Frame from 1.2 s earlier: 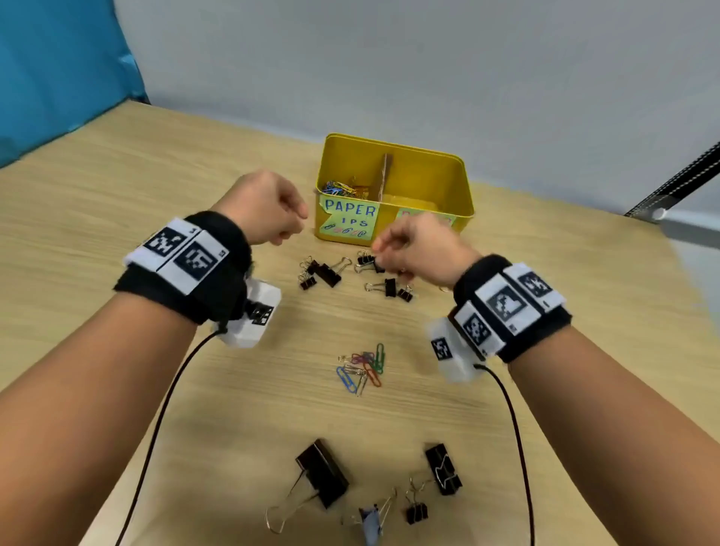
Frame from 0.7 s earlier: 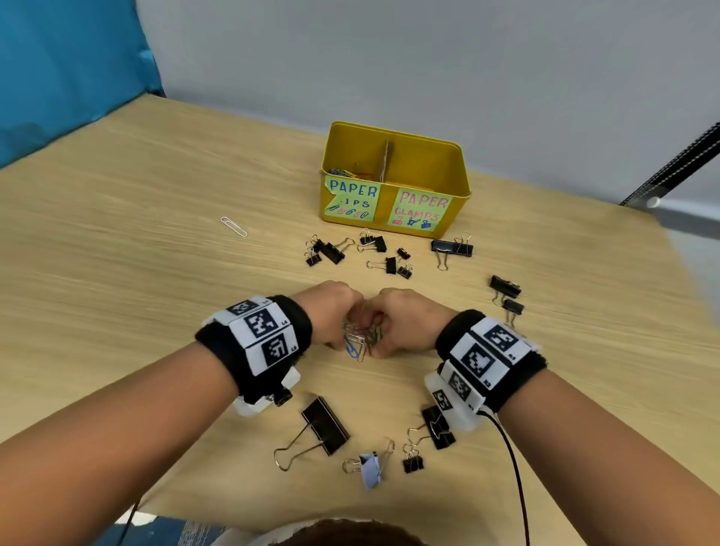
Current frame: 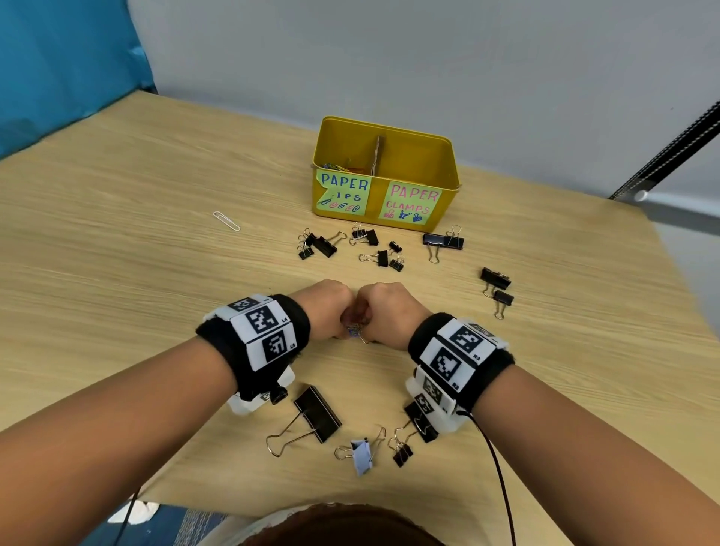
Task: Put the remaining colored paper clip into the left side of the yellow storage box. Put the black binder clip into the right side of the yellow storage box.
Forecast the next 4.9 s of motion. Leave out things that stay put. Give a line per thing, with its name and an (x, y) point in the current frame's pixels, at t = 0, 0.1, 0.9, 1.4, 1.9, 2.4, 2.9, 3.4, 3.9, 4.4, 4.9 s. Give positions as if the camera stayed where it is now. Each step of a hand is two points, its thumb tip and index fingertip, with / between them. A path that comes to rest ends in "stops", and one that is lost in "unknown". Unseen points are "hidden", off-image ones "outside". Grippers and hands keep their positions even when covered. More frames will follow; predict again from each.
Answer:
bunch of colored paper clips: (354, 330) (355, 330) (379, 265) (352, 143) hidden hidden hidden hidden hidden hidden hidden
white paper clip: (227, 221) (227, 221) (227, 221) (227, 221) (227, 221) (234, 225) (344, 121) hidden hidden hidden hidden
large black binder clip: (316, 414) (316, 414) (316, 414) (316, 414) (316, 414) (316, 414) (316, 414) (316, 414) (326, 387) (334, 365) (414, 174)
light blue binder clip: (361, 456) (361, 456) (361, 456) (361, 456) (361, 456) (361, 456) (361, 456) (361, 456) (355, 389) (349, 334) (411, 133)
medium black binder clip: (420, 422) (420, 422) (420, 422) (420, 422) (420, 422) (420, 422) (420, 422) (420, 422) (392, 419) (383, 337) (432, 152)
left hand: (349, 328)/(347, 320) (347, 324)/(346, 319) (337, 256)/(336, 260) (349, 136)/(335, 150) (221, 215)/(234, 202) (223, 231)/(218, 230) (337, 119)/(334, 122) (355, 341)/(357, 292) (387, 470)/(369, 390) (356, 350)/(344, 325) (419, 145)/(401, 135)
right hand: (366, 323)/(356, 307) (366, 324)/(354, 310) (379, 254)/(379, 245) (364, 132)/(347, 132) (362, 336)/(378, 321) (359, 333)/(360, 333) (375, 140)/(365, 139) (370, 331)/(357, 285) (380, 465)/(374, 396) (380, 349)/(371, 343) (436, 142)/(427, 135)

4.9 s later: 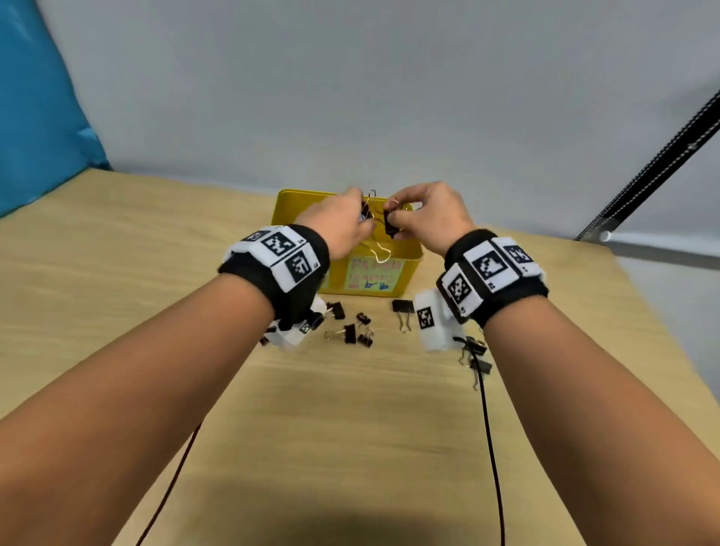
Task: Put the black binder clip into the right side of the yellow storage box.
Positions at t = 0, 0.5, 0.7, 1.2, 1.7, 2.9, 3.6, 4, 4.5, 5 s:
large black binder clip: (375, 245) (347, 242) stops
wide black binder clip: (403, 306) (403, 306) (430, 308) (414, 327) (395, 211) hidden hidden hidden hidden hidden
black binder clip: (475, 346) (475, 346) (475, 346) (455, 341) (436, 269) hidden hidden hidden hidden hidden
bunch of black binder clips: (279, 326) (279, 326) (279, 326) (279, 326) hidden (305, 340) (308, 344) (309, 337) (370, 242) hidden
small black binder clips: (354, 335) (354, 335) (354, 335) (354, 335) (354, 335) (344, 330) (361, 350) (363, 358) (361, 374) (392, 215)
left hand: (375, 221)/(357, 209) (413, 283)/(425, 256) (409, 320)/(442, 286) (399, 326)/(418, 318) (388, 222)/(405, 195) (299, 352)/(298, 331) (294, 344)/(305, 332) (300, 339)/(309, 327) (358, 241)/(369, 227) (348, 273)/(351, 262)
right hand: (392, 217)/(383, 208) (460, 282)/(447, 257) (438, 366)/(449, 311) (440, 361)/(439, 339) (426, 293)/(421, 262) (333, 351)/(341, 317) (378, 350)/(351, 339) (369, 324)/(366, 326) (354, 372)/(343, 370) (378, 220)/(375, 211)

